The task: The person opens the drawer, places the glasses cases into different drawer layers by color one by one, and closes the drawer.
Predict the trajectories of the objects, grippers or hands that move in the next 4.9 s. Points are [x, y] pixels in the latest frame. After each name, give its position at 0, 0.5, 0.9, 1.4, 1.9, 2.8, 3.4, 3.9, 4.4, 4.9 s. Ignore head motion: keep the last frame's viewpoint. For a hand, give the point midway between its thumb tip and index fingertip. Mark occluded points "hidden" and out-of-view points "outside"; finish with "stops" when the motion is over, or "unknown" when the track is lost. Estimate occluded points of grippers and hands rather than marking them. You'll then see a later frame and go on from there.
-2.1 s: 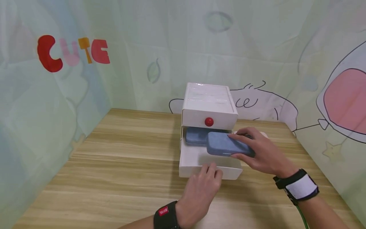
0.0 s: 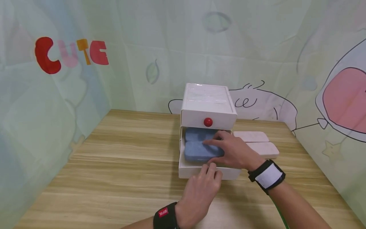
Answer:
white drawer with red knob: [209, 166] [209, 166] [209, 166] [209, 166] [209, 166] [210, 165] [210, 163] [209, 161] [208, 157] [207, 154]
left hand: [206, 176] [206, 176] [206, 176] [206, 176] [205, 175] [205, 175] [203, 173] [203, 169] [202, 165] [202, 161]
right hand: [200, 154] [200, 156] [201, 157] [205, 143] [227, 112] [224, 108] stops

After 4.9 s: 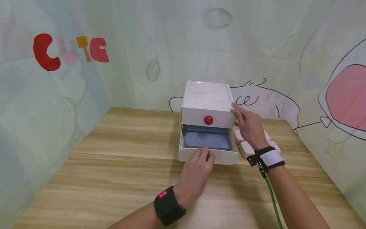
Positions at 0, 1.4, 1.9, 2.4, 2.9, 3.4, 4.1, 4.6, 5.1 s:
white drawer with red knob: [208, 152] [207, 141] [206, 138] [206, 135] stops
left hand: [202, 159] [203, 146] [203, 142] [201, 138] [199, 137] [201, 141] [199, 146] stops

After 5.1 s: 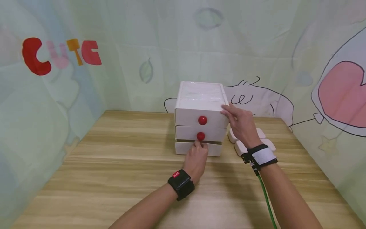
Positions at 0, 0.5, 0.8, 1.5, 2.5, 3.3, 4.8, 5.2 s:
white drawer with red knob: [198, 148] [198, 150] [198, 151] [198, 156] [199, 157] [199, 161] [200, 167] [200, 167]
left hand: [194, 147] [193, 153] [193, 154] [193, 161] [195, 163] [194, 169] [197, 180] [197, 181]

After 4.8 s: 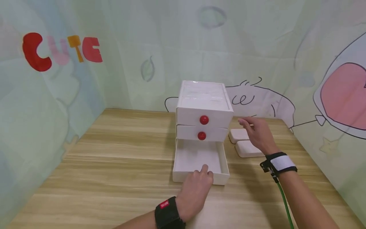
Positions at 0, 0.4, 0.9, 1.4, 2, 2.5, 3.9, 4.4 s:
pale pink glasses case: [254, 148] [254, 148] [254, 148] [252, 147] [253, 149] [253, 146] [235, 147] [218, 148]
right hand: [232, 121] [239, 129] [243, 140] [245, 148] [244, 149] [244, 147] [228, 149] [213, 151]

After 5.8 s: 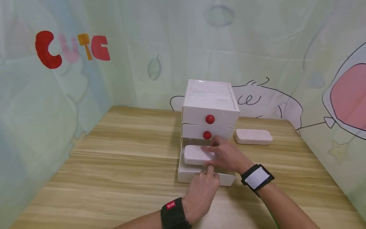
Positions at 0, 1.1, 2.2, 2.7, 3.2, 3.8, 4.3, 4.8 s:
pale pink glasses case: [206, 155] [206, 157] [205, 148] stops
right hand: [197, 156] [199, 160] [200, 153] [200, 149] [200, 148] [217, 144] [233, 140] [238, 137]

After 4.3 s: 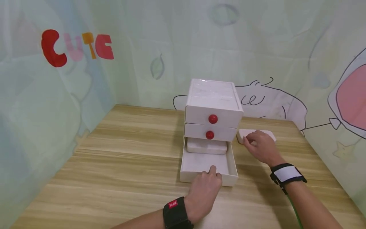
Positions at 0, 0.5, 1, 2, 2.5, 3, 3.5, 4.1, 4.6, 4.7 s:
pale pink glasses case: [257, 136] [257, 136] [257, 136] [256, 137] [259, 136] [258, 138] [254, 143] [254, 149] [241, 151] [238, 151]
right hand: [236, 140] [241, 137] [241, 138] [243, 136] [244, 136] [244, 138] [241, 143] [240, 149] [228, 153] [225, 153]

